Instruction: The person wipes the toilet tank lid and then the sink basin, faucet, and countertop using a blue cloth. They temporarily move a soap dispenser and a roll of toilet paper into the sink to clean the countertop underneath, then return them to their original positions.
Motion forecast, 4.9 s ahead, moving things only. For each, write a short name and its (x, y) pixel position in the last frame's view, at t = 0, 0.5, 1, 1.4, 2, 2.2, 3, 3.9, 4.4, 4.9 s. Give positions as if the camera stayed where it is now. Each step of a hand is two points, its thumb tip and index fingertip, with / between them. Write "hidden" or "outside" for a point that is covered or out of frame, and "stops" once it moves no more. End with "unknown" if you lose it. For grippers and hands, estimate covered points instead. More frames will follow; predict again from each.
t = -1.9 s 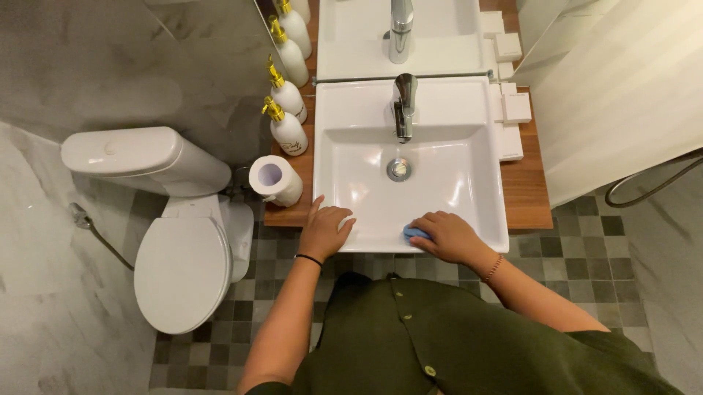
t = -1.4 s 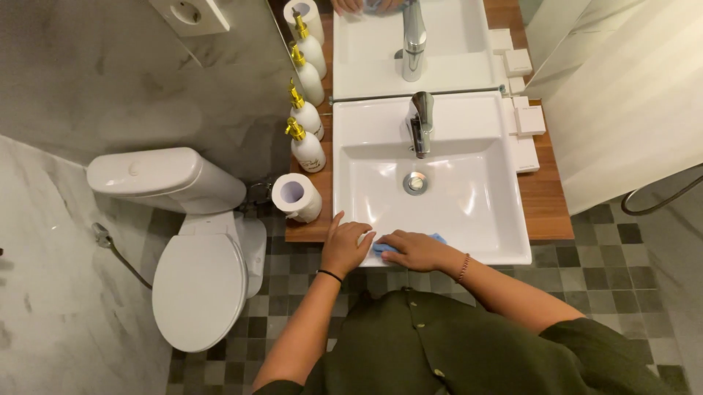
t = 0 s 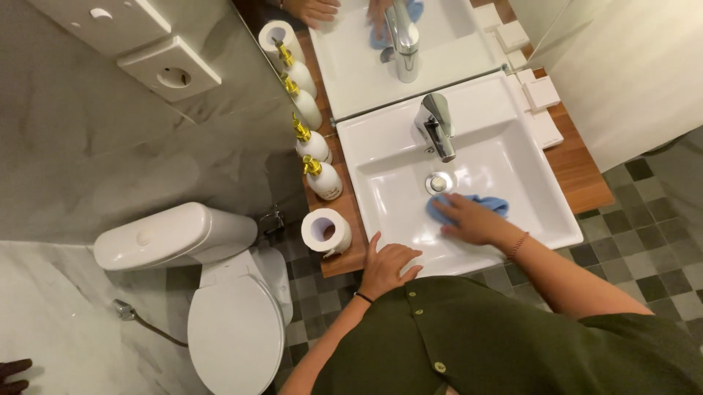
blue cloth: (464, 206) (438, 196) (440, 196) (429, 204) (415, 200) (426, 189) (472, 203) (466, 202) (440, 188) (467, 173)
left hand: (420, 265)/(419, 253) (418, 264)/(417, 256) (419, 263)/(417, 256) (418, 265)/(417, 255) (420, 265)/(418, 255) (420, 266)/(417, 254) (420, 265)/(418, 254) (421, 263)/(417, 251) (432, 257)/(411, 241) (424, 252)/(406, 237)
right hand: (442, 231)/(431, 203) (418, 221)/(400, 208) (421, 231)/(404, 205) (412, 235)/(394, 219) (405, 231)/(384, 224) (411, 213)/(393, 196) (459, 217)/(440, 200) (457, 225)/(435, 202) (433, 216)/(412, 198) (456, 194)/(438, 180)

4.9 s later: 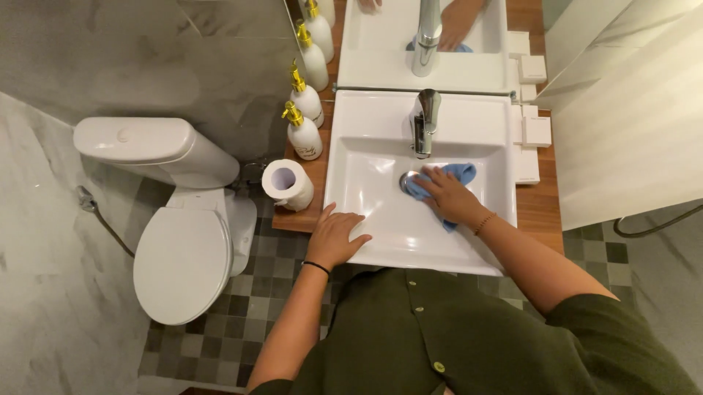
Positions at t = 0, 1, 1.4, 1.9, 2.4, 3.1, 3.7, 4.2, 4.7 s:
blue cloth: (442, 182) (419, 185) (443, 184) (458, 205) (495, 125) (462, 113) (454, 130) (442, 133) (443, 127)
right hand: (424, 199)/(413, 179) (395, 206)/(386, 189) (413, 206)/(413, 190) (434, 204)/(434, 192) (495, 129)/(498, 108) (446, 126)/(447, 106) (429, 146)/(429, 142) (429, 149)/(430, 147) (436, 139)/(437, 128)

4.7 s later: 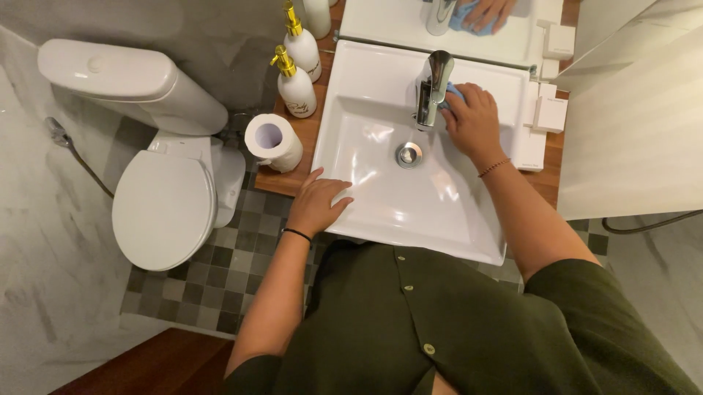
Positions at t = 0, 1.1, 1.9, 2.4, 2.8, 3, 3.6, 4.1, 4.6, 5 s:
blue cloth: (451, 95) (493, 105) (464, 229) (360, 217) (356, 217) (375, 220) (414, 196) (419, 154) (391, 196) (356, 150)
right hand: (443, 108)/(446, 96) (493, 121)/(493, 103) (468, 238)/(465, 231) (361, 224)/(366, 215) (358, 223)/(367, 220) (373, 221)/(377, 215) (420, 207)/(411, 183) (416, 166)/(415, 141) (398, 213)/(382, 190) (361, 164)/(349, 142)

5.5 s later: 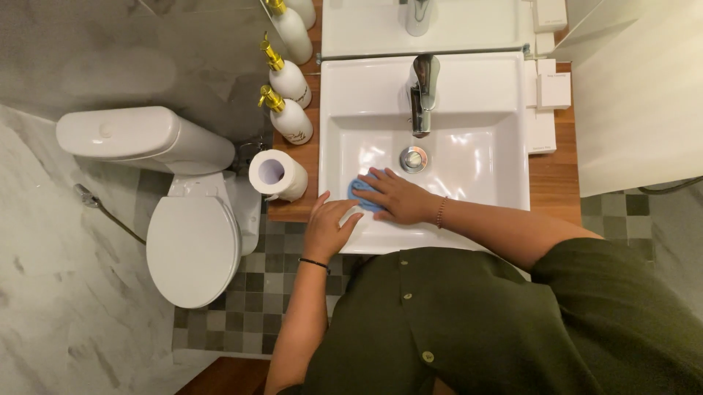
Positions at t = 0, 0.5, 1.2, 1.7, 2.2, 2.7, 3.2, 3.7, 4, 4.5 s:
blue cloth: (366, 193) (357, 174) (418, 197) (467, 90) (451, 91) (460, 75) (470, 70) (429, 150) (371, 169) (369, 143)
left hand: (363, 215)/(359, 202) (362, 215)/(358, 202) (363, 215)/(358, 202) (359, 215)/(358, 204) (358, 214)/(358, 203) (357, 214)/(356, 203) (358, 214)/(357, 203) (363, 216)/(359, 203) (361, 222)/(360, 211) (365, 225)/(364, 217)
right hand: (370, 220)/(353, 193) (362, 199)/(347, 177) (430, 205)/(410, 197) (443, 115)/(446, 82) (440, 111)/(440, 85) (458, 91)/(460, 65) (470, 84)/(473, 58) (415, 161)/(399, 144) (355, 190)/(338, 174) (359, 157)/(345, 144)

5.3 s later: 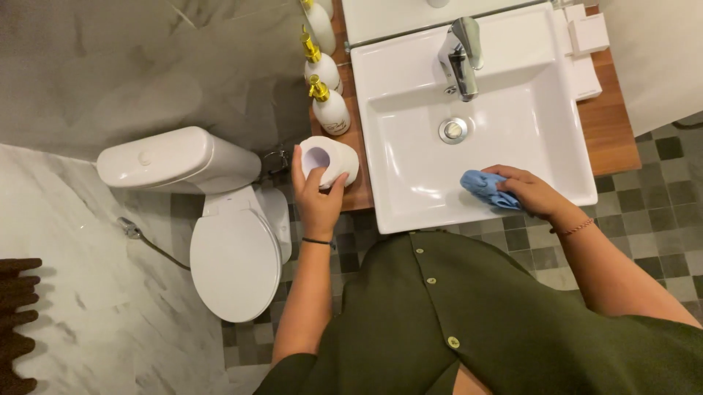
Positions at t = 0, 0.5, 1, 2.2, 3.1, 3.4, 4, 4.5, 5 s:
blue cloth: (489, 189) (521, 184) (516, 188) (457, 193) stops
toilet paper roll: (327, 162) (462, 157) stops
white dispenser bottle with gold pump: (330, 110) (330, 110) (330, 110) (327, 105) (382, 107) (433, 125) (436, 126) (429, 133) (429, 133)
white dispenser bottle with gold pump: (321, 69) (321, 69) (321, 69) (321, 69) (321, 69) (321, 69) (321, 69) (318, 68) (314, 107)
left hand: (344, 173)/(331, 172) (468, 182)/(462, 169) (483, 184)/(472, 154) (346, 116)/(306, 84) (392, 108)/(379, 87) (445, 127)/(438, 111) (443, 136)/(437, 103) (340, 68)/(288, 53) (323, 101)/(299, 86)
right hand: (502, 189)/(480, 178) (534, 187)/(515, 170) (527, 189)/(507, 174) (453, 204)/(445, 187) stops

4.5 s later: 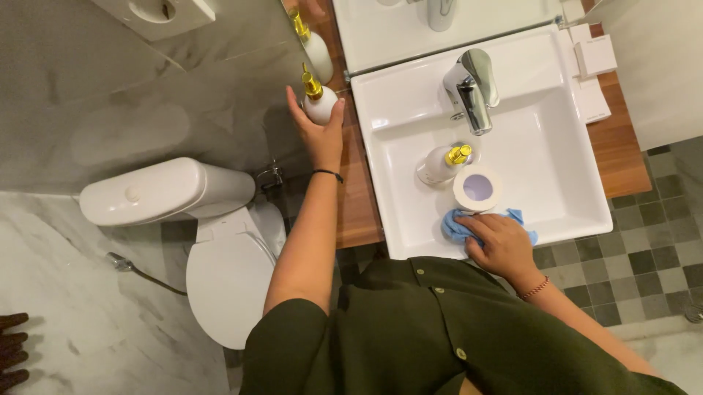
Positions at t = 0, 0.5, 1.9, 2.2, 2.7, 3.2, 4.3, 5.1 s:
blue cloth: (477, 226) (474, 229) (336, 148) (330, 128) (309, 242) (331, 202) (321, 168) (368, 137)
white dispenser bottle with gold pump: (319, 101) (317, 142) (294, 282) (286, 278) (260, 265) (275, 267) (285, 286) (302, 279)
left hand: (343, 101)/(286, 88) (327, 137)/(300, 121) (298, 282)/(275, 268) (286, 281)/(271, 267) (251, 276)/(232, 259) (272, 272)/(250, 259) (282, 291)/(264, 278) (309, 281)/(284, 265)
right hand: (469, 238)/(459, 222) (469, 241)/(459, 226) (314, 185)/(302, 154) (305, 152)/(298, 127) (302, 228)/(281, 220) (335, 238)/(323, 207) (338, 189)/(316, 166) (346, 164)/(326, 148)

